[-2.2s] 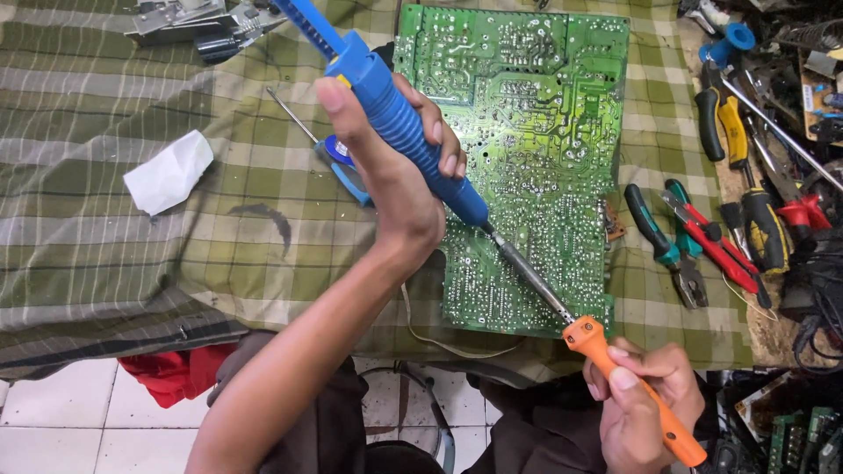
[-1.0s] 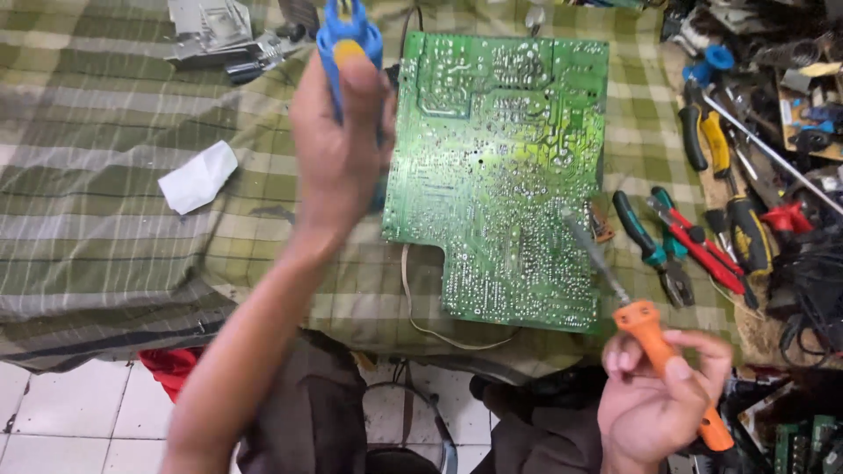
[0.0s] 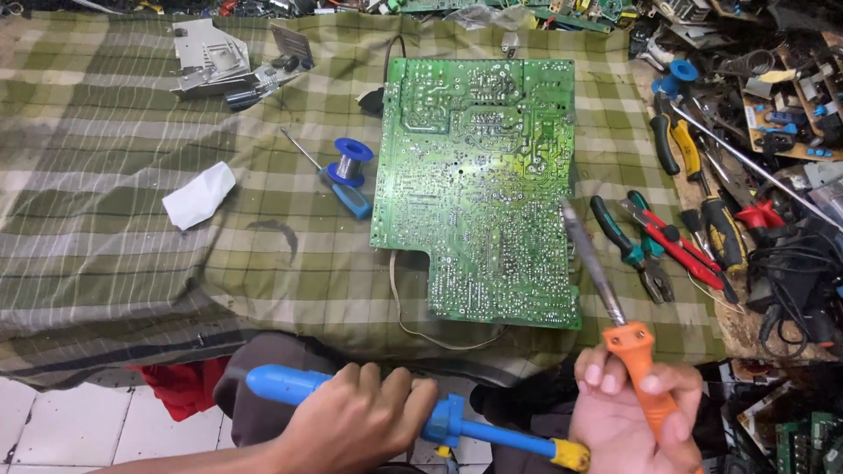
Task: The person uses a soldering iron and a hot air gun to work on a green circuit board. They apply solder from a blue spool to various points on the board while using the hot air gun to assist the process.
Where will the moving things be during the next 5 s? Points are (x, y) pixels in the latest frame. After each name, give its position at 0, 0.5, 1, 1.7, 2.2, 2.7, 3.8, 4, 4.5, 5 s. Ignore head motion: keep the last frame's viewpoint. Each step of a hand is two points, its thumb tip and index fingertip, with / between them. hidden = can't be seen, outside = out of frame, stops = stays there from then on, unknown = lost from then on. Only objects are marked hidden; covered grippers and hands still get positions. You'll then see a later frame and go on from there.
blue desoldering pump with yellow cap: (428, 416) (435, 419) (388, 96) (337, 123) (346, 128) (349, 132) (360, 120) (365, 119) (369, 114) (427, 307)
soldering iron with orange handle: (632, 345) (602, 344) (587, 297) (538, 307) (533, 319) (502, 310) (551, 301) (550, 301) (549, 308) (698, 307)
left hand: (415, 384)/(399, 405) (459, 396)/(443, 417) (367, 92)/(411, 144) (310, 124)/(367, 156) (317, 128)/(373, 161) (323, 134)/(375, 163) (330, 130)/(393, 135) (334, 127)/(396, 132) (344, 121)/(402, 134) (390, 289)/(398, 295)
right hand: (673, 422)/(646, 391) (631, 428)/(615, 384) (605, 332)/(608, 306) (561, 337)/(554, 315) (551, 347)/(536, 333) (510, 340)/(510, 324) (577, 323)/(574, 321) (575, 323)/(571, 318) (574, 333)/(574, 334) (724, 372)/(710, 345)

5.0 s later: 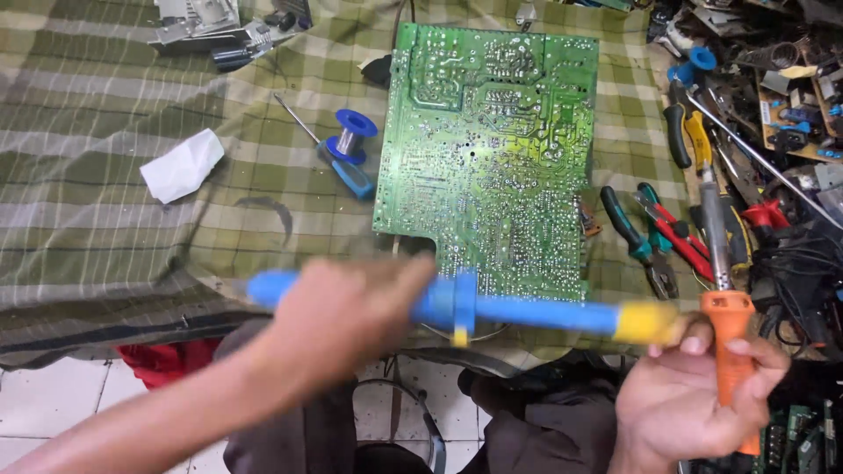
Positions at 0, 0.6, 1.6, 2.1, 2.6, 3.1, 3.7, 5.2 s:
blue desoldering pump with yellow cap: (441, 302) (414, 441) (368, 114) (371, 122) (371, 124) (330, 100) (373, 92) (390, 98)
soldering iron with orange handle: (727, 313) (578, 370) (554, 306) (553, 307) (563, 299) (567, 298) (569, 303) (640, 301)
left hand: (401, 281)/(410, 287) (459, 396)/(437, 439) (333, 118)/(398, 153) (342, 124)/(397, 159) (341, 132)/(400, 163) (287, 107)/(367, 131) (335, 98)/(407, 114) (432, 154)/(402, 138)
right hand: (753, 383)/(735, 352) (598, 470)/(584, 438) (567, 343)/(578, 322) (575, 335)/(576, 318) (588, 316)/(599, 322) (592, 311)/(603, 324) (593, 319)/(605, 332) (666, 335)/(662, 322)

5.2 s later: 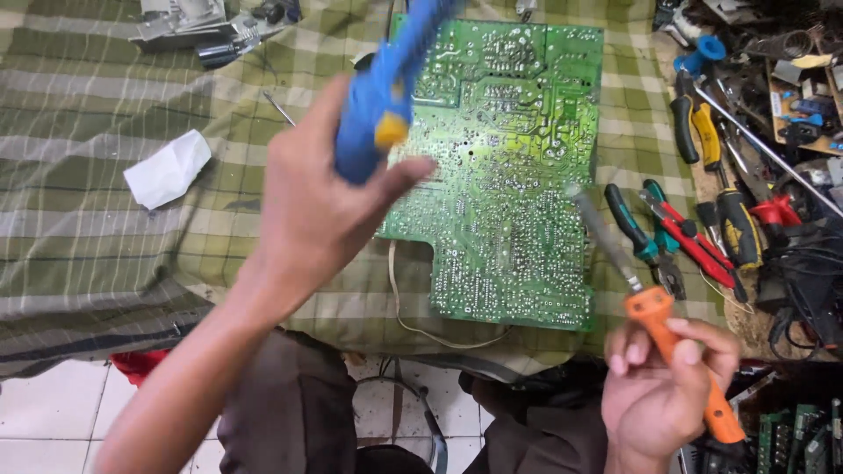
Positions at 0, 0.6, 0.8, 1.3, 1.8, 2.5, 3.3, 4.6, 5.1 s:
blue desoldering pump with yellow cap: (378, 103) (428, 418) (390, 460) (479, 254) (322, 102) (322, 104) (321, 106) (303, 105) (306, 86)
soldering iron with orange handle: (652, 311) (627, 355) (514, 392) (839, 351) (556, 337) (555, 333) (556, 338) (569, 301) (555, 318)
left hand: (426, 165)/(394, 143) (400, 398)/(395, 408) (444, 430)/(428, 441) (481, 295)/(457, 253) (276, 102)/(360, 137) (287, 107)/(359, 140) (287, 110)/(358, 142) (264, 123)/(348, 141) (277, 111)/(356, 119)
right hand: (681, 348)/(676, 333) (678, 469)/(642, 427) outside outside/(819, 349) (582, 384)/(580, 351) (576, 365)/(564, 345) (573, 353)/(548, 381) (602, 323)/(598, 324) (580, 345)/(574, 348)

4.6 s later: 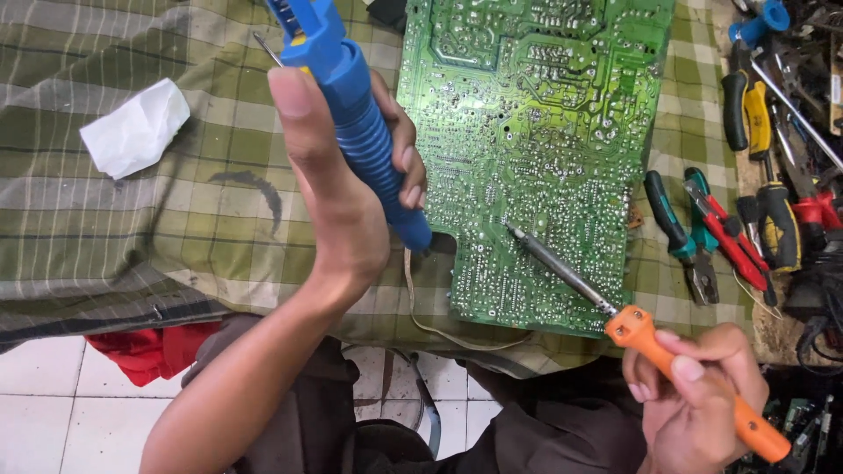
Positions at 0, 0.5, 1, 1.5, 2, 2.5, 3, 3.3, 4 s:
blue desoldering pump with yellow cap: (339, 76) (352, 50) (433, 53) (452, 57) (496, 43) outside outside outside (466, 269)
soldering iron with orange handle: (634, 330) (617, 351) (619, 353) (620, 352) (713, 376) outside outside outside outside
left hand: (282, 111)/(392, 129) (313, 99)/(415, 102) (385, 75)/(473, 88) (415, 85)/(490, 101) (664, 107)/(519, 91) (432, 463)/(447, 472) outside outside (476, 360)/(443, 287)
right hand: (679, 365)/(669, 362) (648, 388)/(639, 389) (650, 390)/(638, 389) (654, 392)/(642, 380) (751, 432)/(750, 403) outside outside outside (779, 347)/(826, 341)

